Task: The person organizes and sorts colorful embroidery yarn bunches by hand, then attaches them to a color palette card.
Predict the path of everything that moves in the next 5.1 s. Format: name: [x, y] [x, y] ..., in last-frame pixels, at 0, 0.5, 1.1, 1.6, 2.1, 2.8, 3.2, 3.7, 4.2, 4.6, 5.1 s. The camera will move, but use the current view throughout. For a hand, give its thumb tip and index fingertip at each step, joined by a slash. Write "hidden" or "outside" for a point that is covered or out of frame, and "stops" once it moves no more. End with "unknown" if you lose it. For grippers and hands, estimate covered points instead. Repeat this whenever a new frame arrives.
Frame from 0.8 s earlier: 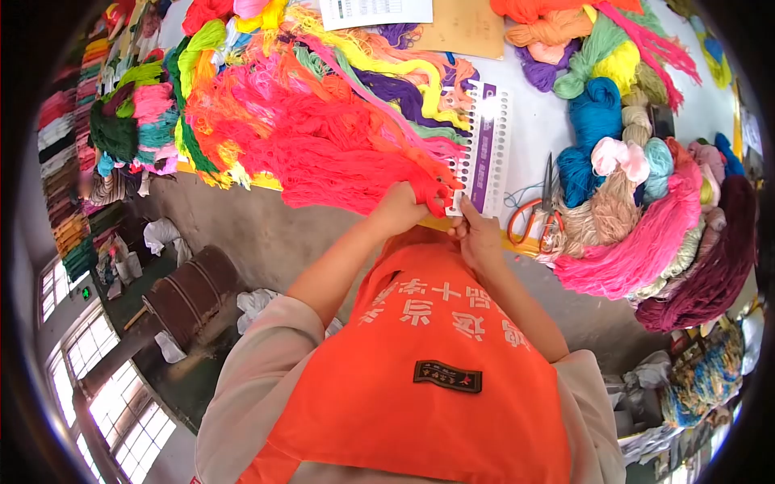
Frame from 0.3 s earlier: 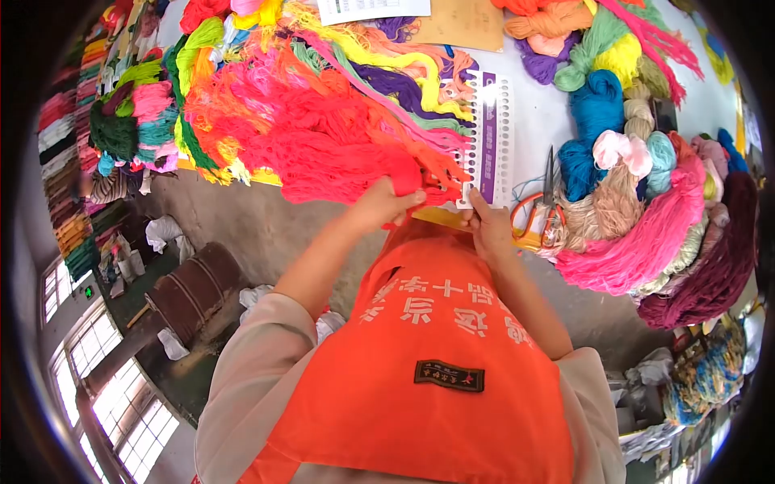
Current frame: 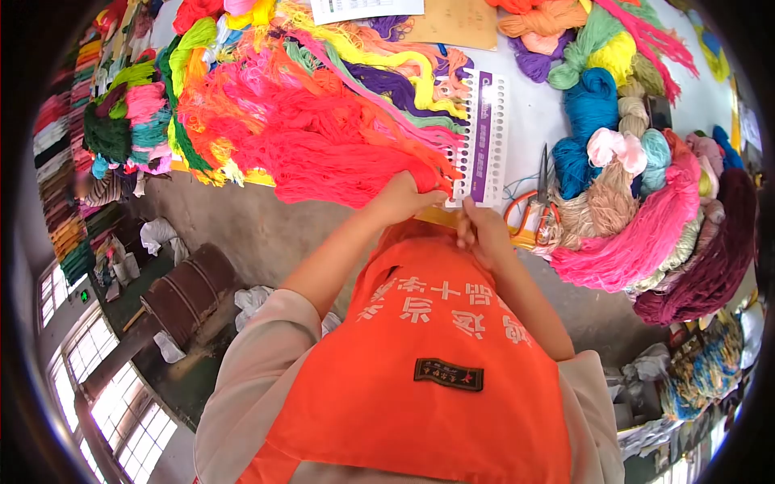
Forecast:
white and purple palette card: [481, 139] [483, 129] [486, 127] [484, 135] [480, 138] [459, 158] [459, 158] [459, 158] [481, 146] [484, 131] [489, 128]
bright red yarn bunch: [373, 166] [374, 165] [375, 162] [367, 159] [360, 150] hidden hidden hidden hidden hidden hidden
bright red yarn bunch: hidden hidden hidden hidden hidden [205, 259] [199, 268] [355, 236] [413, 217] [457, 180] [461, 180]
left hand: [443, 198]/[442, 197] [443, 193]/[441, 188] [447, 188]/[441, 188] [445, 190]/[442, 189] [413, 193]/[398, 183] [218, 383]/[268, 359] [183, 342]/[248, 325] [233, 138]/[247, 139] [438, 180]/[444, 186] [457, 181]/[457, 193] [463, 180]/[464, 181]
right hand: [465, 202]/[460, 216] [457, 193]/[458, 182] [457, 187]/[458, 177] [468, 206]/[465, 215] [465, 191]/[461, 196] [311, 231]/[302, 218] [280, 271]/[286, 257] [544, 286]/[537, 284] [481, 185]/[484, 179] [473, 184]/[472, 177] [471, 178]/[462, 158]

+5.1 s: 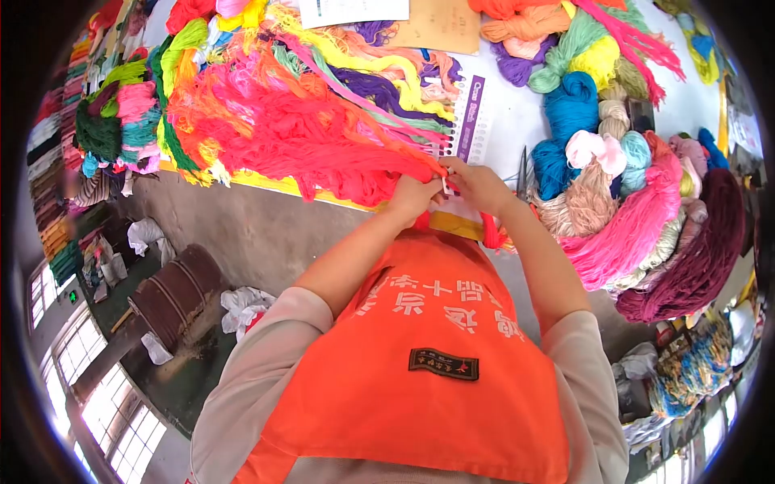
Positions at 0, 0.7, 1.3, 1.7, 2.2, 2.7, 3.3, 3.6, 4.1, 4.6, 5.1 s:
white and purple palette card: [467, 131] [463, 136] [464, 137] [461, 142] [459, 143] [461, 155] [459, 153] [459, 152] [459, 146] [469, 143] [464, 139]
bright red yarn bunch: [441, 181] [397, 168] [410, 172] [394, 167] [356, 161] [371, 170] stops
left hand: [442, 182]/[444, 183] [398, 178]/[402, 187] [437, 198]/[437, 199] [390, 178]/[401, 182] [380, 159]/[382, 151] [429, 203]/[436, 198] [422, 207]/[414, 214] [441, 202]/[438, 200] [442, 196]/[437, 194] [445, 187]/[444, 186] [424, 206]/[413, 197]
right hand: [451, 179]/[441, 160] [448, 179]/[444, 164] [446, 188]/[436, 161] [442, 181]/[440, 165] [449, 191]/[439, 163] [463, 194]/[464, 195] [467, 194]/[464, 194] [464, 199]/[472, 184] [448, 194]/[451, 186] [445, 188]/[453, 177] [467, 179]/[469, 175]

